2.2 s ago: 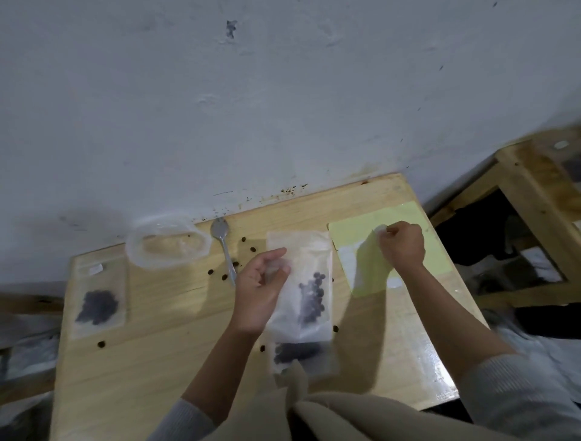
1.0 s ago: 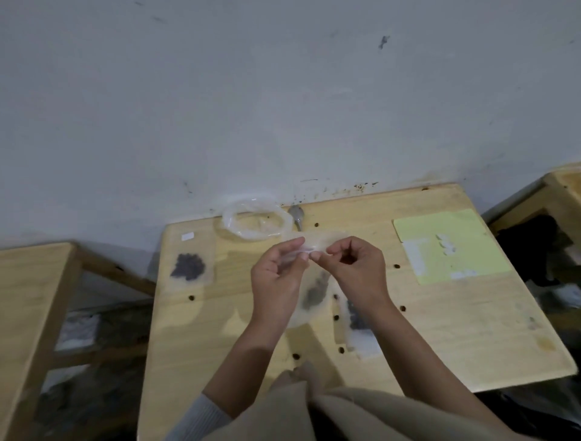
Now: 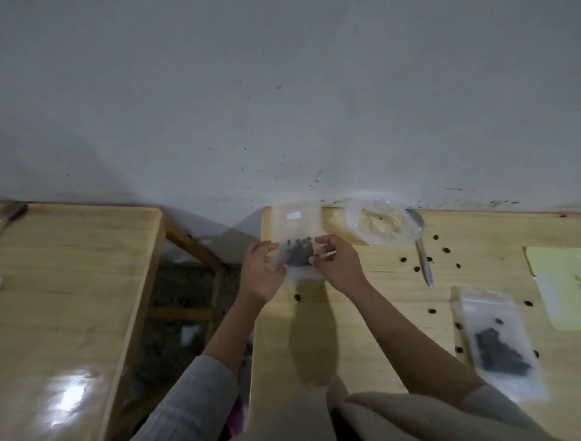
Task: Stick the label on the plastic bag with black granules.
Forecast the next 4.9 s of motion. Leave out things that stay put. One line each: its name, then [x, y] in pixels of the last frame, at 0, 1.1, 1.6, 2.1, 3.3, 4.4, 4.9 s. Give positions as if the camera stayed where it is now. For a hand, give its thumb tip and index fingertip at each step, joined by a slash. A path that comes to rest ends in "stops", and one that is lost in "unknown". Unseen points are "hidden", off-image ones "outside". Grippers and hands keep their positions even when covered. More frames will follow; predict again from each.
plastic bag of black granules: [498, 343] [498, 343] [498, 334] [552, 320] [566, 321] [297, 248] [292, 242]
small white label: hidden hidden hidden hidden [538, 279] [294, 222] [292, 219]
left hand: [285, 265]/[277, 245] [460, 329]/[454, 310] [484, 323]/[469, 306] [529, 310]/[543, 289] [568, 296]/[570, 281] [286, 275]/[276, 253] [286, 264]/[272, 245]
right hand: [310, 256]/[316, 241] [514, 330]/[520, 322] [523, 332]/[525, 323] [572, 308]/[569, 301] [574, 284]/outside [306, 266]/[317, 245] [302, 255]/[313, 237]

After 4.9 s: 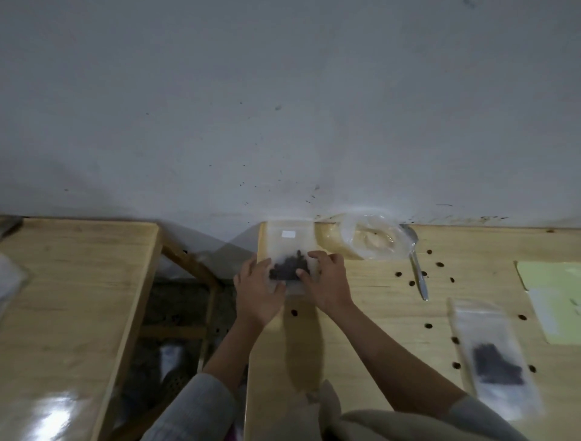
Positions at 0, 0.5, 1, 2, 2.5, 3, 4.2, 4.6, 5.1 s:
plastic bag of black granules: [495, 359] [495, 359] [493, 354] [535, 321] [546, 332] [558, 346] [298, 272] [291, 256] [291, 258]
small white label: hidden hidden outside outside outside [563, 325] [299, 249] [290, 236] [289, 235]
left hand: [283, 279]/[270, 259] [400, 325]/[389, 300] [488, 350]/[465, 330] [519, 314]/[524, 290] [524, 324]/[543, 290] [555, 327]/[550, 320] [291, 299]/[278, 276] [285, 275]/[270, 260] [362, 311]/[355, 289]
right hand: [299, 269]/[310, 252] [441, 335]/[447, 322] [523, 358]/[520, 343] outside outside [564, 323]/[573, 331] [313, 290]/[322, 264] [300, 266]/[311, 248] [380, 317]/[385, 300]

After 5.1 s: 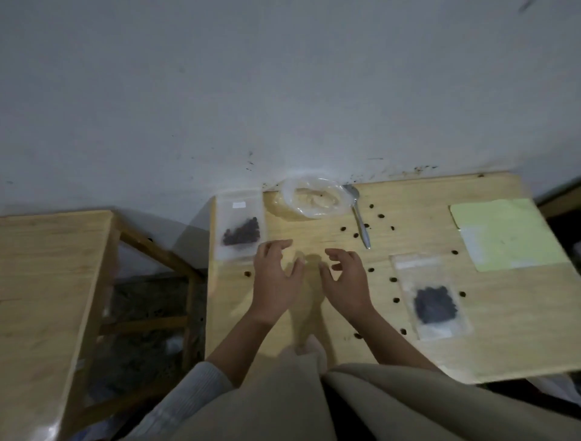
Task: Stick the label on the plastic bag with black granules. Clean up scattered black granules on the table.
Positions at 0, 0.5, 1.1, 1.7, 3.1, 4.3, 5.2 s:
plastic bag of black granules: [431, 296] [426, 296] [438, 277] [475, 261] [443, 273] [241, 228] [241, 223]
small white label: [513, 242] [513, 242] [513, 242] [513, 242] [447, 243] [237, 207] [239, 201]
left hand: [301, 258]/[293, 240] [424, 297]/[407, 278] [435, 273]/[421, 258] [466, 260]/[462, 237] [450, 249]/[462, 240] [233, 248]/[223, 233] [253, 311]/[233, 291]
right hand: [321, 264]/[326, 250] [452, 294]/[457, 282] [468, 274]/[470, 262] [512, 253]/[517, 240] [452, 245]/[467, 245] [250, 241]/[259, 228] [253, 285]/[252, 272]

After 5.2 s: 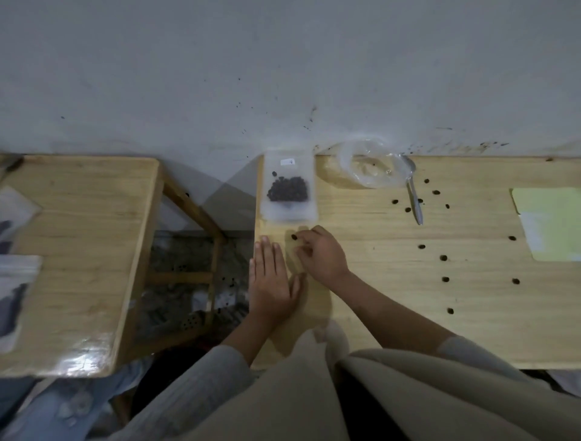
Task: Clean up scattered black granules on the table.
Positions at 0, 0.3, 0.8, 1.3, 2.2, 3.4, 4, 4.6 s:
black granule: hidden [403, 310] [411, 318] [419, 327] hidden hidden hidden hidden
left hand: [297, 274]/[275, 253] [297, 274]/[274, 251] [299, 274]/[273, 248] [298, 274]/[274, 248] [387, 322]/[381, 291] [433, 284]/[410, 253] stops
right hand: [298, 248]/[297, 236] [300, 246]/[302, 245] [393, 299]/[391, 315] [404, 314]/[419, 307] [459, 329]/[452, 333] [449, 278]/[453, 280] [473, 261]/[467, 268] [444, 258]/[441, 258]

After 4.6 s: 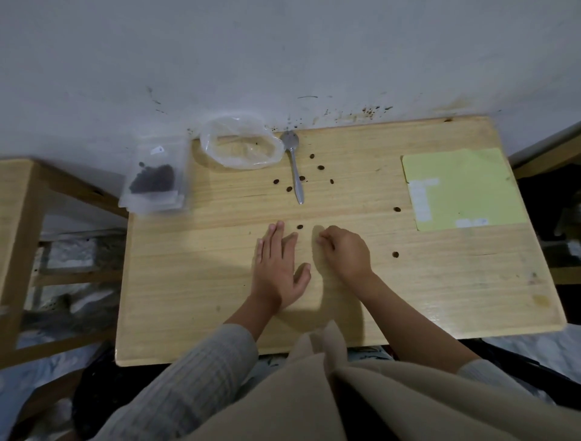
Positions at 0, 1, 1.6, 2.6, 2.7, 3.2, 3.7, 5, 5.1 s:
left hand: [306, 264]/[292, 236] [304, 263]/[275, 229] [283, 222]/[265, 206] stops
right hand: [322, 235]/[324, 236] [296, 229]/[301, 230] [310, 181]/[311, 199] [288, 181]/[288, 187] [287, 180]/[285, 187] [273, 178]/[278, 185] [297, 172]/[294, 179] [323, 169]/[315, 175] [314, 164]/[315, 181]

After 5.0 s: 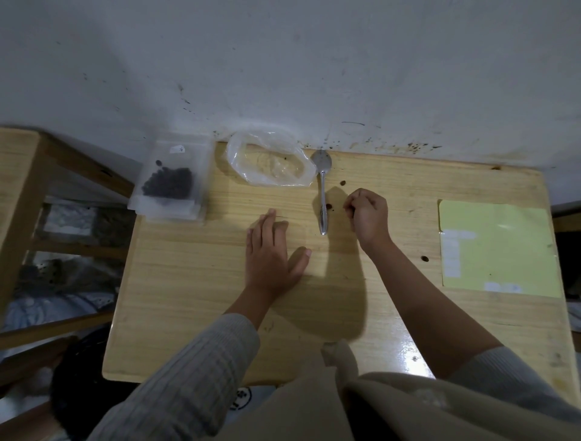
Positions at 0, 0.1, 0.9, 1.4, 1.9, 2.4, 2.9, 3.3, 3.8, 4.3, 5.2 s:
left hand: [305, 251]/[283, 226] [306, 251]/[283, 226] [306, 251]/[283, 227] [306, 251]/[283, 227] [307, 251]/[283, 227] [306, 251]/[283, 227] [307, 251]/[284, 226] [307, 250]/[283, 227] [365, 301]/[345, 264] [380, 314]/[366, 276] [380, 314]/[368, 275]
right hand: [354, 203]/[346, 210] [345, 195]/[344, 215] [357, 189]/[354, 207] [357, 174]/[349, 193] [343, 183]/[343, 195] [360, 203]/[358, 218] [362, 217]/[363, 226] [368, 212]/[366, 213] [429, 272]/[416, 280] [424, 259]/[423, 256] [433, 307]/[426, 316]

